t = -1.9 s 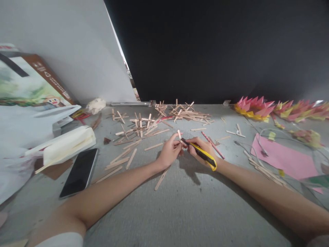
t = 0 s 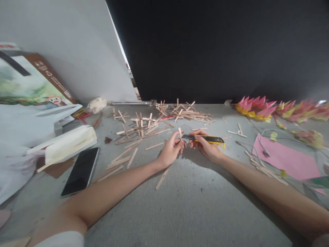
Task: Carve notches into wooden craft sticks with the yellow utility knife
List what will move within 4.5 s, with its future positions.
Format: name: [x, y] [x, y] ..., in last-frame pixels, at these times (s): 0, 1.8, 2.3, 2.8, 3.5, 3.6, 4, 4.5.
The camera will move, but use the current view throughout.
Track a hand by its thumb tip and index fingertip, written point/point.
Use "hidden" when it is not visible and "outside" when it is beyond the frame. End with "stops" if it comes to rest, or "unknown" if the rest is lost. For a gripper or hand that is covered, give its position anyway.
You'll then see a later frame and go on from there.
yellow and black utility knife: [207, 139] [215, 143] [196, 153] [192, 157] [193, 158] [194, 157] [195, 156] [199, 153]
wooden craft stick: [181, 135] [181, 136] [186, 139] [188, 141] stops
left hand: [186, 140]/[185, 133] [187, 140]/[185, 137] [189, 147]/[189, 139] [188, 148]/[191, 139] [189, 149]/[192, 144] [190, 149]/[192, 144] [189, 149]/[192, 145] [191, 147]/[189, 144]
right hand: [195, 136]/[192, 137] [201, 136]/[194, 138] [189, 145]/[190, 145] [191, 145]/[189, 146] [192, 146]/[191, 148] stops

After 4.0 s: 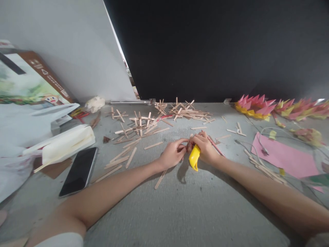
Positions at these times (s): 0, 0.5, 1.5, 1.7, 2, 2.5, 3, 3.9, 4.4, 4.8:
yellow and black utility knife: [194, 155] [198, 152] [196, 154] [197, 156] [204, 149] [205, 152] [204, 153] [204, 153] [203, 152] [199, 156]
wooden craft stick: [189, 141] [187, 140] [186, 140] [184, 135] [181, 134] [182, 134] [183, 135] [182, 135] stops
left hand: [189, 148]/[191, 144] [190, 146]/[188, 143] [188, 144]/[188, 142] [186, 142]/[185, 139] [185, 138]/[182, 141] [185, 140]/[182, 144] [186, 142]/[183, 144] [186, 141]/[183, 144] [185, 139]/[182, 142] [184, 142]/[182, 141]
right hand: [190, 145]/[192, 149] [189, 144]/[191, 148] [189, 143]/[187, 145] [189, 143]/[189, 146] [194, 138]/[194, 141] [193, 144]/[189, 140] [192, 145]/[186, 141] [192, 145]/[187, 141] [191, 144]/[185, 141] [190, 148]/[182, 142]

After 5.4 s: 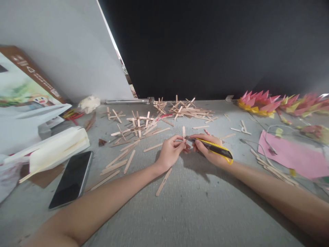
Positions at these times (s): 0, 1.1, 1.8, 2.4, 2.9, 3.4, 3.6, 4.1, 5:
yellow and black utility knife: [212, 148] [210, 141] [208, 153] [200, 159] [197, 155] [193, 158] [192, 159] [197, 154] [195, 159]
wooden craft stick: [184, 134] [183, 133] [185, 136] [187, 137] [189, 138] [188, 139] [189, 138] [191, 138] [184, 141]
left hand: [189, 141]/[185, 143] [188, 139]/[185, 141] [191, 142]/[186, 144] [191, 145]/[187, 145] [192, 147]/[189, 147] [190, 148]/[188, 146] [191, 148]/[189, 145] [191, 145]/[191, 141] [187, 141]/[184, 142]
right hand: [195, 141]/[189, 139] [195, 138]/[188, 135] [201, 140]/[193, 134] [193, 146]/[186, 142] [190, 144]/[190, 145] [192, 146]/[189, 147] stops

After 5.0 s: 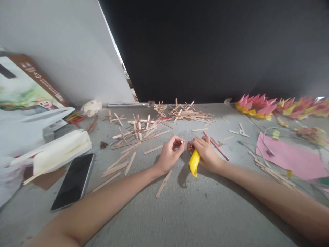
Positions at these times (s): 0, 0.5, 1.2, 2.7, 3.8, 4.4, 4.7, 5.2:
yellow and black utility knife: [194, 161] [202, 150] [200, 155] [202, 151] [196, 152] [196, 152] [198, 151] [201, 154]
wooden craft stick: [184, 143] [190, 140] [188, 135] [189, 144] [189, 144] [189, 143] [185, 135] [188, 137]
left hand: [186, 143]/[184, 145] [189, 144]/[181, 147] [185, 142]/[179, 144] [190, 149]/[184, 151] [193, 149]/[185, 151] [189, 147]/[182, 150] [185, 142]/[180, 145] [187, 145]/[182, 147]
right hand: [191, 149]/[189, 151] [196, 139]/[196, 141] [192, 142]/[191, 144] [191, 142]/[196, 142] [193, 140]/[193, 142] [193, 141]/[194, 144] [194, 140]/[195, 143] [194, 141]/[192, 141]

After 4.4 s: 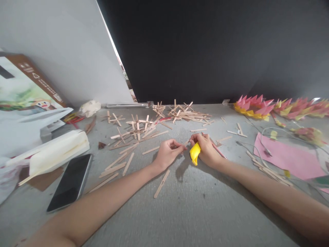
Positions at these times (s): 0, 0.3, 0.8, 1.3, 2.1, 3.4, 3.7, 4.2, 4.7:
yellow and black utility knife: [195, 152] [196, 151] [199, 154] [200, 153] [196, 153] [202, 152] [205, 151] stops
wooden craft stick: [187, 143] [184, 136] [187, 137] [188, 141] [188, 144] [189, 138] [190, 141] [191, 139] [188, 142]

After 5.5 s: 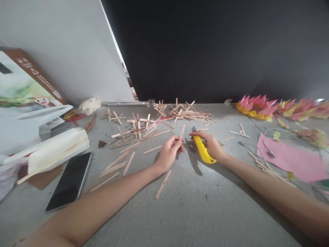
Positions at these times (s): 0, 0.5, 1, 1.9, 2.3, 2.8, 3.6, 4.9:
yellow and black utility knife: [202, 148] [203, 148] [199, 147] [191, 144] stops
wooden craft stick: [182, 133] [180, 132] [176, 130] [187, 137] [187, 136] [187, 137] [188, 136] [188, 140]
left hand: [184, 139]/[183, 144] [182, 138]/[181, 141] [180, 136]/[177, 138] [185, 141]/[185, 146] [186, 141]/[185, 146] [185, 142]/[185, 146] [185, 141]/[185, 147] [188, 142]/[188, 148]

